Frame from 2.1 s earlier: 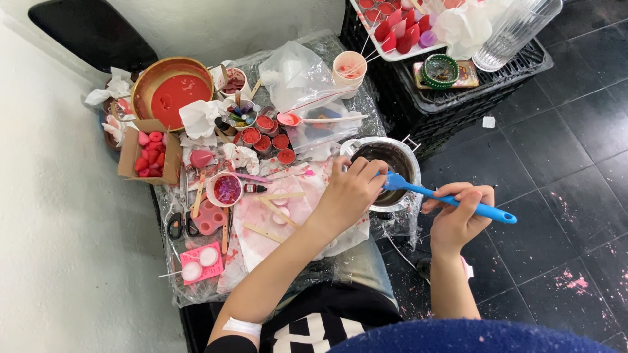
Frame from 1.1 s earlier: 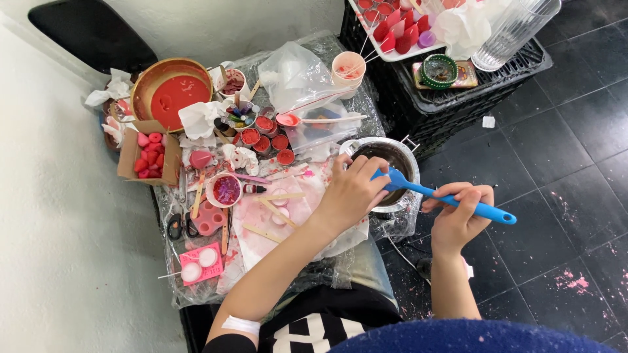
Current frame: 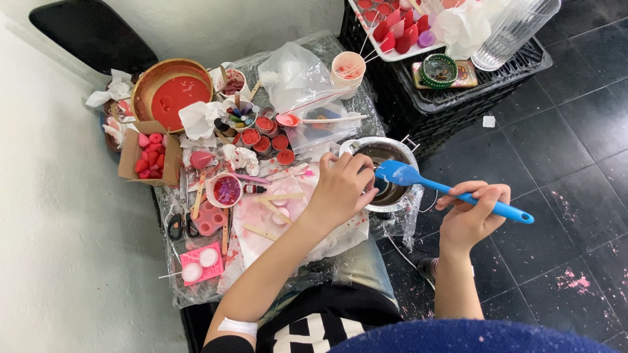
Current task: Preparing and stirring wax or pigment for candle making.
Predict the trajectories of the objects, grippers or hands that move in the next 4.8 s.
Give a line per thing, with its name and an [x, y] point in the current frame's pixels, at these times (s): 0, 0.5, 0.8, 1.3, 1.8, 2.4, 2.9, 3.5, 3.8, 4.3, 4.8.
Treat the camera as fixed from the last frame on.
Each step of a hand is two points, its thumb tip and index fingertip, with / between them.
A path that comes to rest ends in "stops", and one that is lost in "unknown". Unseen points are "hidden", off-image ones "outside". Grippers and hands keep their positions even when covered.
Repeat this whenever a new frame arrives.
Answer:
blue silicone spatula: [451, 191] [451, 194] [443, 198] [438, 197] [419, 192] [414, 177] [439, 172] [438, 180] [420, 187] [433, 186] [422, 176]
left hand: [374, 189]/[369, 186] [378, 185]/[372, 184] [373, 186]/[364, 181] [365, 181]/[364, 177] [360, 184]/[360, 167] [361, 181]/[354, 178] [359, 194]/[358, 183] [360, 181]/[363, 172] [374, 211]/[351, 156] [358, 208]/[341, 194] [354, 229]/[334, 191]
right hand: [498, 188]/[479, 194] [493, 191]/[477, 194] [482, 200]/[466, 196] [475, 194]/[461, 197] [435, 170]/[427, 188] [436, 154]/[428, 173] [476, 154]/[467, 164] [470, 169]/[458, 176] [445, 178]/[437, 182] [462, 170]/[444, 185] [444, 169]/[456, 160]

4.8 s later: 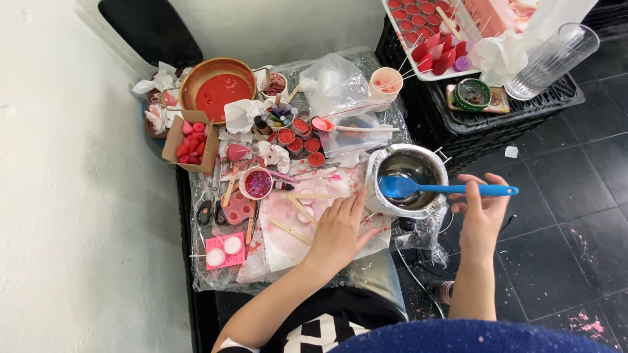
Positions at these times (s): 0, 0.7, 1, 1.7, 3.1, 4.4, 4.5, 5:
blue silicone spatula: [446, 189] [434, 182] [433, 178] [424, 158] [391, 197] stops
wooden craft stick: [303, 211] [303, 211] [303, 211] [303, 211] [303, 211] [271, 221] stops
wooden craft stick: [310, 196] [310, 196] [310, 196] [310, 196] [310, 196] [288, 214] stops
round pale pink candle: [305, 214] [305, 214] [305, 214] [305, 214] [305, 214] [274, 221] stops
round pale pink candle: [306, 198] [306, 198] [306, 198] [306, 198] [306, 198] [287, 213] stops
left hand: [377, 231]/[362, 191] [318, 181]/[316, 161] [269, 135]/[271, 127] [263, 128]/[259, 114] [305, 224]/[289, 209] [276, 229]/[267, 218] [274, 229]/[265, 219] [271, 234]/[261, 212]
right hand: [472, 184]/[484, 176] [425, 175]/[427, 178] [418, 175]/[421, 173] [409, 176]/[415, 173] [328, 242]/[321, 226] [287, 222]/[294, 191] [286, 224]/[294, 192] [289, 227]/[299, 192]

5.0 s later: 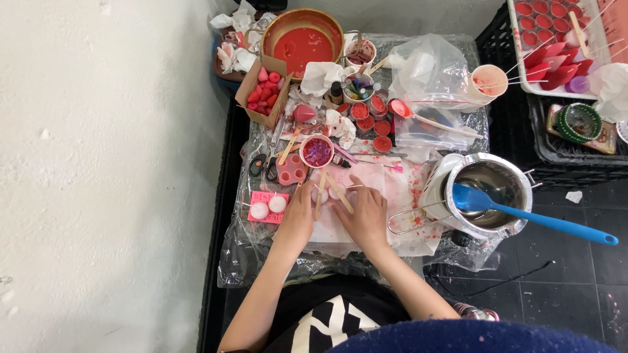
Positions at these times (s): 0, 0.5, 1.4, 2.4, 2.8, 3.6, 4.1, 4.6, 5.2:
blue silicone spatula: [527, 216] [527, 216] [527, 216] [527, 216] [453, 202] [419, 174] stops
steel melting pot with wire handle: [488, 195] [488, 195] [488, 195] [449, 193] [399, 198] [391, 188] stops
small dark bottle with beige label: [337, 94] [337, 94] [337, 94] [337, 94] [337, 94] [337, 94] [337, 94] [340, 87] [402, 156]
black bottle cap: [337, 86] [337, 86] [337, 86] [337, 86] [337, 86] [337, 86] [338, 84] [339, 82] [362, 117]
left hand: [313, 208]/[311, 183] [312, 210]/[313, 188] [315, 233]/[310, 220] [404, 241]/[396, 230] [367, 251]/[357, 244] [347, 257]/[336, 217] [332, 91]/[331, 80] [338, 91]/[331, 82] [399, 165]/[389, 151]
right hand: [334, 207]/[355, 175] [334, 205]/[337, 176] [349, 208]/[357, 179] [450, 256]/[445, 254] [482, 200]/[475, 189] [451, 172]/[508, 148] [401, 178]/[399, 168] [393, 176]/[390, 166] [406, 155]/[385, 169]

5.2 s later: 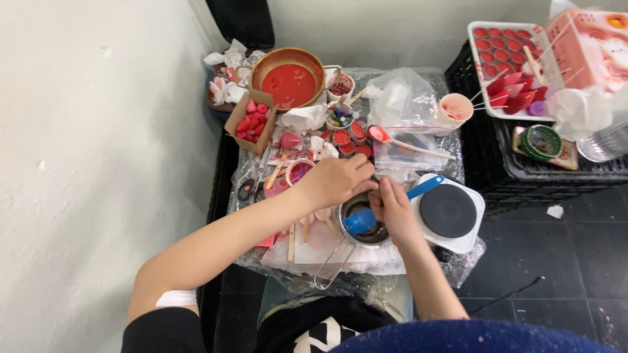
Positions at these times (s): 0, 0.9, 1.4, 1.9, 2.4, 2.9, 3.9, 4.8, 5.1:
small dark bottle with beige label: [378, 182] [394, 204] [394, 203] [400, 204] [408, 206] [404, 210] [390, 208] [382, 211] [389, 211]
black bottle cap: [341, 145] [378, 198] [376, 197] [380, 194] [376, 195] [362, 196] [356, 193] [354, 199] [353, 198]
left hand: [374, 192]/[364, 179] [379, 191]/[373, 203] [379, 185]/[361, 201] [373, 205]/[377, 187] [365, 201]/[368, 187] [352, 205]/[362, 192] [349, 204]/[357, 187] [348, 210]/[353, 194] [348, 210]/[353, 195]
right hand: [383, 181]/[364, 194] [387, 212]/[395, 200] [388, 208]/[400, 204] [396, 212]/[408, 207] [405, 214]/[417, 208] [402, 218]/[415, 205] [385, 215]/[396, 204] [375, 217]/[389, 206] [385, 217]/[396, 208]

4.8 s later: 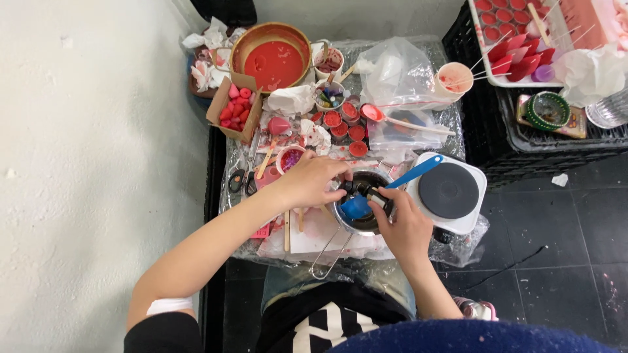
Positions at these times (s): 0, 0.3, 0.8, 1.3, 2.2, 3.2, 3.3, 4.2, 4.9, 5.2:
small dark bottle with beige label: [377, 197] [385, 195] [373, 200] [390, 196] [378, 196] [385, 195] [385, 195] [385, 198] [389, 195] [387, 200]
black bottle cap: [346, 186] [346, 186] [346, 185] [346, 186] [345, 186] [360, 183] [361, 184] [371, 189] [373, 185] [376, 192]
left hand: [341, 198]/[346, 181] [341, 198]/[345, 182] [341, 197]/[346, 182] [341, 196]/[345, 180] [341, 196]/[345, 181] [352, 195]/[357, 175] [352, 195]/[358, 175] [363, 198]/[369, 182] [372, 181]/[363, 190] [373, 191]/[371, 183]
right hand: [370, 204]/[384, 192] [381, 202]/[392, 192] [369, 206]/[381, 195] [386, 202]/[402, 192] [372, 202]/[385, 190] [399, 192]/[393, 194] [398, 193]/[393, 192] [400, 190]/[386, 196] [384, 201]/[401, 198] [394, 199]/[396, 195]

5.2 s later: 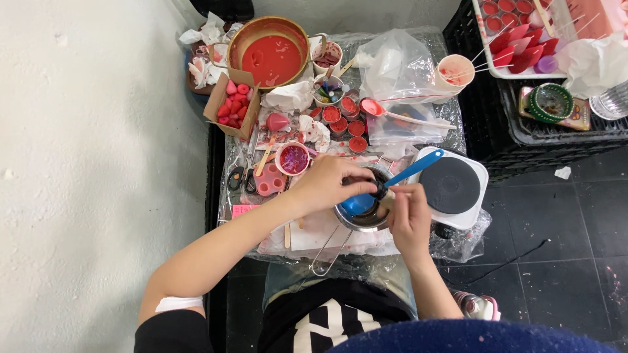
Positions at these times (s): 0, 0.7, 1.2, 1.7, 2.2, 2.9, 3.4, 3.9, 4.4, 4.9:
small dark bottle with beige label: [388, 197] [387, 189] [385, 189] [386, 192] [382, 189] [384, 187] [396, 191] [383, 195] [384, 180] [343, 137]
black bottle cap: [376, 189] [371, 180] [372, 181] [372, 183] [366, 180] [370, 179] [369, 178] [369, 176] [368, 174] [331, 131]
crumpled white tissue: [289, 95] [289, 95] [289, 95] [289, 95] [289, 95] [309, 85] [391, 176] [370, 184] [346, 183] [317, 141]
left hand: [373, 188]/[372, 181] [365, 186]/[366, 171] [366, 187]/[366, 173] [368, 188]/[371, 178] [358, 178]/[359, 167] [298, 88]/[292, 78] [375, 198]/[385, 179] [372, 179]/[371, 174] [358, 181]/[365, 164] [320, 136]/[324, 117]
right hand: [394, 196]/[397, 192] [387, 200]/[389, 189] [387, 194]/[382, 190] [398, 196]/[385, 187] [384, 194]/[382, 187] [386, 196]/[390, 182] [397, 193]/[396, 185] [379, 204]/[385, 189] [386, 190]/[390, 176] [362, 171]/[371, 147]

